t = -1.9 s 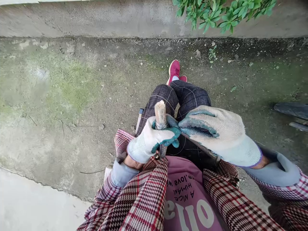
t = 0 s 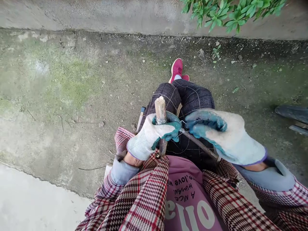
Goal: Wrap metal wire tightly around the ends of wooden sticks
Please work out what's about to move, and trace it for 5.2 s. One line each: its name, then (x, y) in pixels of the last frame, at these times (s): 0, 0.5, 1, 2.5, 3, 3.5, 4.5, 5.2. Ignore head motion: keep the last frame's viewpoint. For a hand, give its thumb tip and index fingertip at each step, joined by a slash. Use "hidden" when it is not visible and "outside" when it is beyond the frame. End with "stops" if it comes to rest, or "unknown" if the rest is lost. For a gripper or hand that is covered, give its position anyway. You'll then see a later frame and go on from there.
thick wooden stick with a pale tip: (162, 125) (163, 125) (165, 128) (162, 126) (162, 127) (161, 129) (162, 129) (153, 125)
thin dark wooden stick: (199, 144) (199, 144) (199, 144) (199, 144) (199, 144) (199, 144) hidden (188, 136)
thin silver metal wire: (162, 120) (163, 122) (165, 124) (162, 124) (162, 126) (158, 120) (154, 117) (145, 117)
left hand: (179, 125)/(174, 126) (180, 127)/(177, 124) (183, 133)/(180, 128) (179, 129)/(178, 126) (182, 130)/(181, 127) (174, 123)/(171, 123) (167, 108)/(159, 116) (155, 104)/(152, 110)
right hand: (189, 129)/(183, 123) (188, 131)/(186, 129) (190, 128)/(189, 127) (188, 130)/(185, 127) (189, 128)/(187, 125) (200, 116)/(199, 112) (173, 137)/(171, 131) (188, 129)/(183, 128)

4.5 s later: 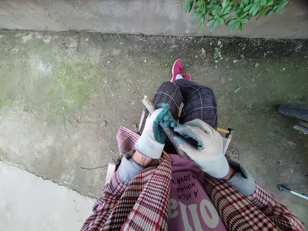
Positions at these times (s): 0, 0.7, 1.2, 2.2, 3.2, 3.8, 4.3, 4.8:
thick wooden stick with a pale tip: (165, 127) (156, 123) (141, 121) (142, 123) (153, 131) (154, 134) (155, 132) (153, 130)
thin dark wooden stick: hidden (192, 133) (194, 134) (197, 156) stops
thin silver metal wire: (157, 114) (148, 114) (133, 113) (140, 118) (153, 129) (154, 132) (155, 131) (153, 128)
left hand: (170, 105)/(162, 114) (158, 102)/(155, 107) (147, 108)/(143, 109) (155, 117)/(153, 116) (168, 136)/(160, 129) (171, 143)/(169, 138) (171, 140)/(171, 136) (172, 133)/(170, 131)
right hand: (176, 135)/(174, 129) (191, 126)/(186, 126) (193, 121)/(189, 121) (168, 120)/(164, 122) (182, 121)/(179, 120) (175, 127)/(175, 128) (176, 127)/(167, 127) (177, 126)/(170, 125)

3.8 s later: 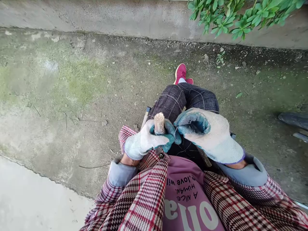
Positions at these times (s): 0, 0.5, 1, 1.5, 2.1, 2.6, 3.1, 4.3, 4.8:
thin silver metal wire: (159, 132) (160, 131) (158, 129) (158, 130) (160, 129) (162, 128) (161, 131) (162, 124) (164, 127)
left hand: (176, 143)/(173, 139) (175, 140)/(175, 137) (177, 134)/(174, 132) (177, 135)/(175, 132) (179, 136)/(175, 133) unknown
right hand: (180, 128)/(180, 129) (181, 128)/(172, 128) (182, 127)/(174, 126) (182, 129)/(175, 127) (185, 131)/(178, 126) (185, 134)/(174, 134) (187, 134)/(177, 132) (189, 131)/(185, 132) (191, 136)/(184, 141)

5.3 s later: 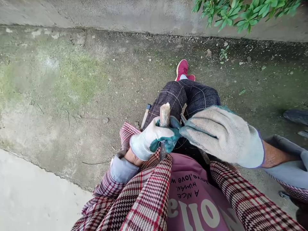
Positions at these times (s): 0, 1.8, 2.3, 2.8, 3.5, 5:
thin silver metal wire: (164, 126) (169, 128) (164, 124) (171, 134) (168, 124) (164, 123)
left hand: (179, 128)/(177, 130) (176, 134)/(170, 135) (180, 128)/(177, 128) (179, 133)/(179, 133) (183, 131)/(177, 133) (176, 128)/(172, 129)
right hand: (188, 133)/(179, 136) (196, 142)/(186, 144) (187, 128)/(187, 129) (186, 124)/(187, 130) (190, 134)/(183, 136) (187, 132)/(178, 132)

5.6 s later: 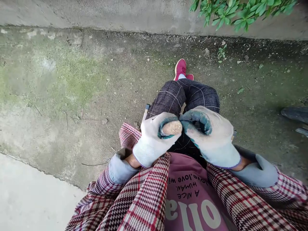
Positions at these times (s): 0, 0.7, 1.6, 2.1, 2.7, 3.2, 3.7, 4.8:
thick wooden stick with a pale tip: (164, 131) (161, 128) (160, 127) (160, 127) (165, 131) (168, 124) (171, 118) (152, 107)
thin silver metal wire: (163, 131) (161, 121) (160, 123) (160, 126) (172, 134) (168, 124) (171, 116) (150, 101)
left hand: (179, 130)/(177, 124) (176, 127)/(171, 129) (180, 125)/(173, 125) (179, 125)/(171, 125) (178, 129)/(178, 124) (182, 125)/(180, 125) (190, 115)/(180, 115) (163, 90)/(157, 91)
right hand: (183, 123)/(180, 122) (184, 123)/(176, 122) (186, 129)/(181, 124) (184, 124)/(179, 121) (182, 123)/(181, 122) (188, 125)/(187, 127) (192, 119)/(191, 120) (254, 98)/(242, 100)

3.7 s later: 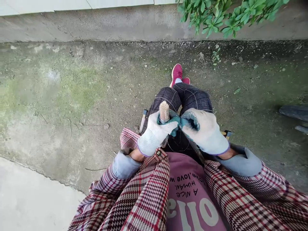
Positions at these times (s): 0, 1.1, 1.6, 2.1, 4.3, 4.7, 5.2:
thick wooden stick with a pale tip: (164, 124) (146, 115) (158, 135) (165, 157) hidden (179, 74) (195, 34)
thin silver metal wire: (164, 122) (145, 109) (158, 124) (166, 143) hidden (179, 74) (202, 26)
left hand: (181, 121)/(172, 121) (155, 100)/(151, 100) (175, 121)/(165, 123) (175, 164)/(175, 145) unknown
right hand: (183, 124)/(183, 125) (232, 105)/(224, 107) (213, 121)/(211, 104) (192, 157)/(185, 150) (188, 124)/(185, 124) (189, 72)/(189, 78) (206, 40)/(203, 38)

